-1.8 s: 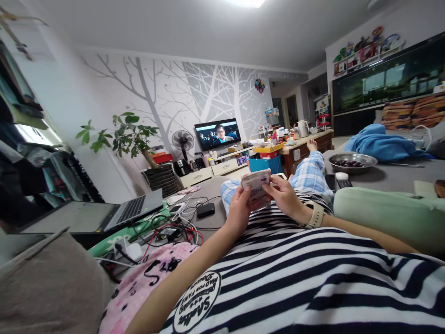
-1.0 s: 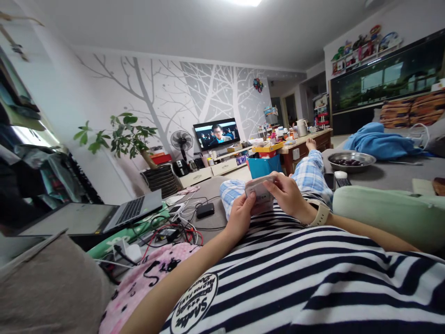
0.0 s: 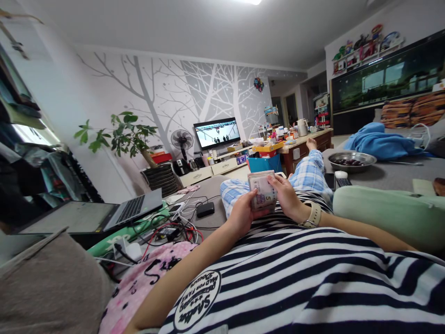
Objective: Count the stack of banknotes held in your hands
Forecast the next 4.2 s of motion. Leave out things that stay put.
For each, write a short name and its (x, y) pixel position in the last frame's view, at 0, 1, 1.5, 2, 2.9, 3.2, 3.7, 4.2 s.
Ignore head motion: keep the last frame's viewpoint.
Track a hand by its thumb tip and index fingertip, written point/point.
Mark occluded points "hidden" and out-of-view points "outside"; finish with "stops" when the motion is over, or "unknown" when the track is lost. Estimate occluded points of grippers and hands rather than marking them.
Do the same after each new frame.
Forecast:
stack of purple banknotes: (263, 191) (254, 191) (253, 190) (254, 189) (253, 190) (252, 190) (252, 190) (254, 195)
left hand: (256, 188)/(263, 187) (251, 189)/(255, 187) (246, 187)/(250, 184) (244, 186)/(250, 183) (244, 187)/(250, 184) (246, 190)/(251, 184) (246, 186)/(252, 184) (253, 189)/(252, 185)
right hand: (268, 175)/(263, 181) (262, 182)/(269, 188) (262, 181)/(269, 188) (262, 182)/(265, 184) (261, 185)/(264, 187) (260, 189)/(259, 189) (264, 186)/(264, 197) (260, 183)/(267, 187)

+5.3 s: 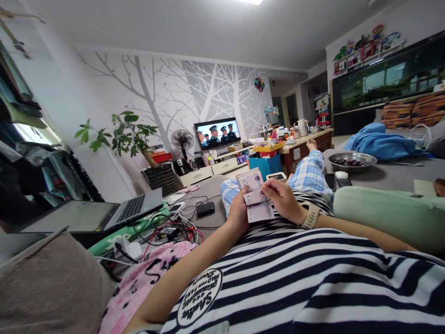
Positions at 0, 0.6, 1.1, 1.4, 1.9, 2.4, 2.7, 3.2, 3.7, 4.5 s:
right hand: (263, 187)/(264, 194) (261, 183)/(269, 186) (264, 182)/(266, 190) (263, 185)/(264, 189) (263, 186)/(265, 190) (265, 186)/(264, 195) (262, 184)/(268, 188) (264, 181)/(266, 188) (265, 184)/(265, 191) (267, 185)/(268, 198)

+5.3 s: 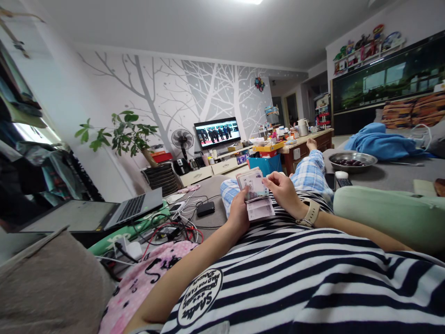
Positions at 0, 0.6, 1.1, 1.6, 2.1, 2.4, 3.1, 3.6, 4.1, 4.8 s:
right hand: (263, 179)/(268, 187) (264, 184)/(263, 188) (267, 185)/(264, 196) (262, 180)/(268, 185) (265, 180)/(267, 189) (264, 181)/(266, 190) (265, 182)/(267, 190) (263, 181)/(269, 186) (264, 180)/(269, 188) (264, 182)/(266, 188)

